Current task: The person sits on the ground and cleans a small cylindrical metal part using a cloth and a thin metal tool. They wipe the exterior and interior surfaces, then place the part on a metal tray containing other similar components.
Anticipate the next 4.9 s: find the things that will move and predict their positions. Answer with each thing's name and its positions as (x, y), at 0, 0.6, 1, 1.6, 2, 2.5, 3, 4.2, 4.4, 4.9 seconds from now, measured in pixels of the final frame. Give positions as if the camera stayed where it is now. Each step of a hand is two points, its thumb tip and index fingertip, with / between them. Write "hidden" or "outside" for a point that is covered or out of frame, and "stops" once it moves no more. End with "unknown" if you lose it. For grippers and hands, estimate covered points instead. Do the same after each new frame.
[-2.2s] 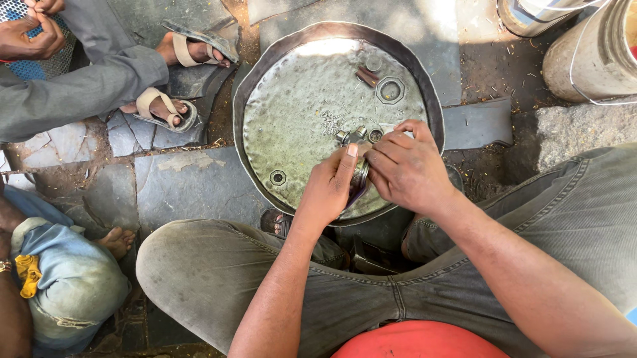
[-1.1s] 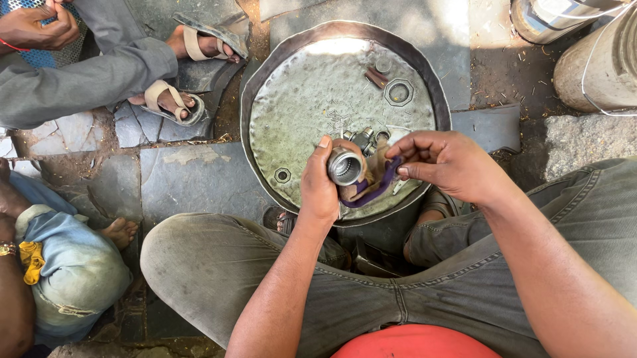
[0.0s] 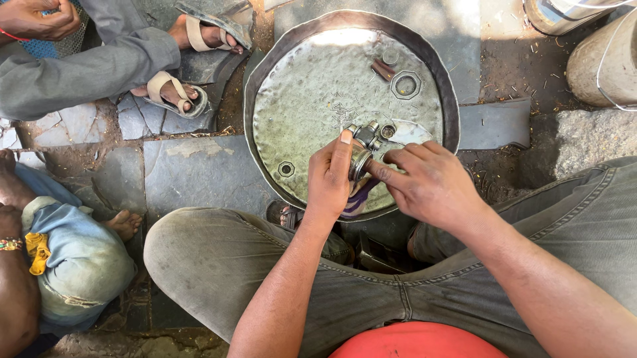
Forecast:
cylindrical metal cup part: (355, 163) (347, 157) (316, 147) (350, 153) (372, 167) (372, 174) (372, 179) (366, 177) stops
purple and tan striped cloth: (361, 196) (360, 189) (362, 170) (391, 141) (391, 159) (386, 176) (385, 180) (369, 190) (369, 188) (377, 189)
thin metal needle tool: hidden hidden (337, 198) hidden hidden hidden hidden (347, 220) (351, 220) (350, 181)
left hand: (345, 137)/(359, 156) (321, 131)/(351, 145) (288, 130)/(321, 134) (338, 127)/(343, 153) (373, 142)/(366, 159) (374, 146)/(368, 164) (375, 149)/(371, 173) (356, 146)/(358, 182) (355, 145)/(357, 180) (359, 154)/(360, 169)
right hand: (391, 181)/(371, 165) (394, 181)/(402, 171) (376, 183)/(381, 178) (422, 145)/(430, 134) (407, 177)/(406, 167) (389, 177)/(386, 167) (388, 186)/(380, 175) (373, 180)/(373, 168) (375, 174)/(378, 164) (381, 170)/(382, 162)

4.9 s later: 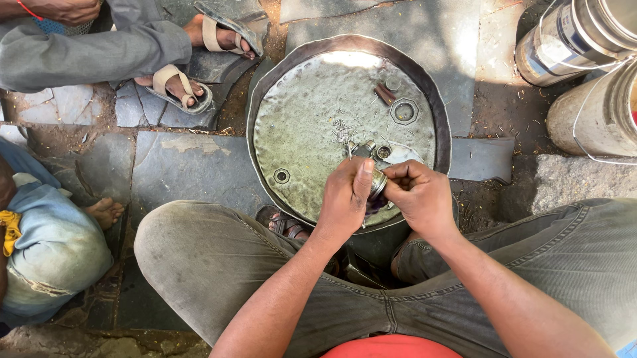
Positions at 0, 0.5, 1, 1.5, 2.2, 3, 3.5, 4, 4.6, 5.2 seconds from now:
cylindrical metal cup part: (375, 183) (375, 191) (378, 188) (379, 189) (381, 188) (386, 180) (382, 164) (347, 150) (339, 139) (350, 146)
purple and tan striped cloth: (377, 201) (393, 173) (375, 209) (377, 209) (379, 210) (382, 217) (383, 216) (388, 202) (367, 201) (402, 199)
thin metal needle tool: (356, 189) (355, 229) (358, 226) (359, 196) (356, 231) (360, 154) (350, 139) (366, 176) (348, 185) (349, 194)
left hand: (369, 164)/(365, 180) (378, 163)/(364, 191) (375, 164)/(361, 188) (373, 167)/(365, 182) (381, 167)/(369, 186) (388, 168)/(375, 177) (377, 155)/(372, 157) (326, 136)/(356, 151) (319, 124)/(340, 135) (335, 122)/(355, 132)
right hand: (384, 183)/(385, 176) (387, 191)/(390, 184) (391, 182)/(397, 177) (390, 188)/(394, 185) (390, 184)/(396, 186) (388, 177)/(378, 183) (394, 168)/(384, 178) (418, 138)/(407, 144) (377, 205)/(380, 196) (371, 217)/(373, 216)

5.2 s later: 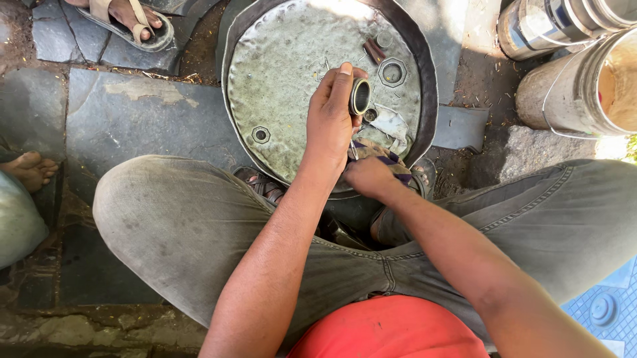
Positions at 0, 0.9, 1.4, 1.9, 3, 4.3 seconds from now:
cylindrical metal cup part: (358, 96) (353, 141) (372, 125) (388, 132) (313, 107) (347, 118)
purple and tan striped cloth: (386, 164) (410, 136) (403, 154) (398, 98) (339, 85) (357, 94)
thin metal needle tool: (353, 150) (351, 189) (366, 172) (383, 142) (394, 151) (395, 111)
left hand: (345, 67)/(364, 82) (332, 120)/(357, 119) (353, 100)/(377, 105) (379, 106)/(400, 116) (291, 72)/(289, 48) (348, 82)/(351, 67)
right hand: (355, 181)/(356, 180) (437, 88)/(436, 85) (411, 119)/(404, 99) (427, 110)/(424, 101) (422, 165)/(400, 167) (422, 127)/(408, 115)

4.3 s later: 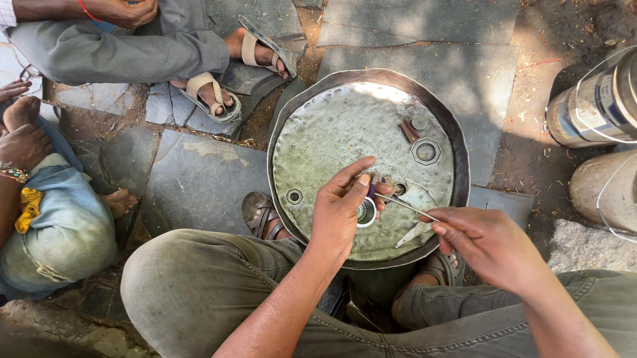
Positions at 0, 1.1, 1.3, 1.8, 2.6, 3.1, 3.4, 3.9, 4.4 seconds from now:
cylindrical metal cup part: (363, 210) (385, 232) (384, 234) (386, 236) (386, 236) (388, 237) (387, 238) (388, 239) (388, 232)
purple and tan striped cloth: (375, 189) (379, 188) (385, 189) (385, 189) (385, 189) (387, 189) (393, 188) (395, 186) (393, 183)
thin metal needle tool: (413, 208) (450, 260) (449, 266) (452, 270) (449, 274) (448, 277) (448, 276) (445, 277) (441, 275)
left hand: (366, 179)/(374, 162) (381, 201)/(403, 185) (381, 204)/(402, 186) (384, 207)/(405, 192) (385, 206)/(406, 194) (387, 203)/(410, 191) (383, 194)/(412, 189) (377, 189)/(413, 193) (371, 184)/(406, 184)
right hand: (438, 229)/(427, 212) (417, 256)/(418, 243) (417, 255)/(421, 243) (417, 261)/(418, 250) (417, 261)/(417, 247) (414, 269)/(414, 254) (414, 274)/(415, 253) (411, 279)/(408, 252) (406, 270)/(406, 244)

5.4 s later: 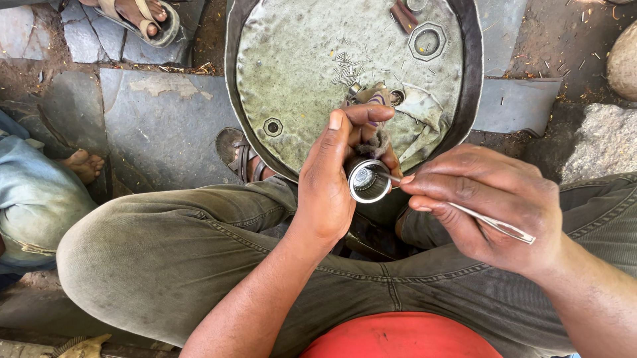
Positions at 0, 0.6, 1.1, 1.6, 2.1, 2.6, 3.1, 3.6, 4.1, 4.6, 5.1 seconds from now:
cylindrical metal cup part: (369, 180) (370, 178) (369, 176) (369, 175) (374, 169) (374, 171) (379, 178) (379, 180) (371, 191) (372, 189) (368, 196)
purple and tan striped cloth: (370, 114) (371, 114) (370, 112) (370, 111) (376, 119) (375, 119) (366, 109) (373, 112) (375, 126) (385, 160) (362, 233)
thin metal needle tool: (453, 205) (449, 209) (443, 211) (443, 218) (443, 214) (461, 198) (525, 134) (460, 221) (463, 210) (491, 184) (407, 148)
left hand: (331, 112)/(383, 114) (332, 112)/(385, 114) (333, 112)/(386, 114) (333, 112)/(385, 112) (344, 115)/(383, 103) (345, 119)/(385, 102) (362, 133)/(394, 109) (359, 124)/(396, 115) (329, 114)/(408, 133) (339, 112)/(408, 130) (338, 110)/(408, 129)
right hand: (411, 202)/(410, 181) (409, 205)/(409, 186) (403, 208)/(403, 189) (402, 206)/(400, 189) (404, 202)/(406, 180) (422, 201)/(422, 187) (526, 136)/(501, 137) (424, 217)/(420, 194) (423, 218)/(409, 196) (463, 194)/(444, 188) (414, 175)/(396, 149)

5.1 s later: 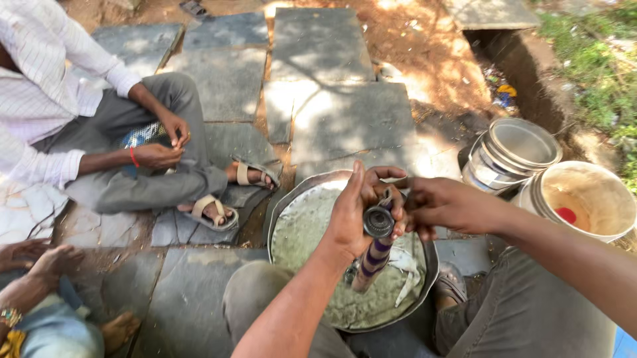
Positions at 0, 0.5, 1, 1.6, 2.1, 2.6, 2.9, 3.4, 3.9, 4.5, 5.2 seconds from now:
cylindrical metal cup part: (377, 221) (342, 147) (383, 141) (372, 153) (392, 172) (369, 141) (363, 145) (364, 145) (366, 143) (378, 134) (377, 148)
purple and tan striped cloth: (374, 251) (377, 204) (375, 213) (403, 195) (417, 132) (365, 96) (370, 115) (365, 106) (370, 113) (363, 95) (379, 101)
thin metal needle tool: (403, 194) hidden hidden hidden (484, 78) (435, 184) (427, 186) (429, 190) (425, 195) (437, 200) (439, 179)
left hand: (355, 157)/(402, 173) (320, 109)/(341, 115) (370, 116)/(384, 126) (380, 123)/(405, 111) (408, 133)/(426, 142) (365, 95)/(394, 91) (360, 99)/(386, 89) (363, 100)/(391, 90) (366, 100)/(392, 91) (364, 98)/(394, 83) (365, 94)/(404, 99)
right hand: (410, 212)/(395, 196) (398, 203)/(399, 201) (399, 238)/(380, 228) (445, 179)/(423, 163) (472, 80)/(469, 45) (418, 194)/(401, 175) (417, 188)/(392, 168) (413, 190)/(390, 170) (410, 193)/(388, 176) (416, 185)/(396, 165) (416, 184)/(401, 170)

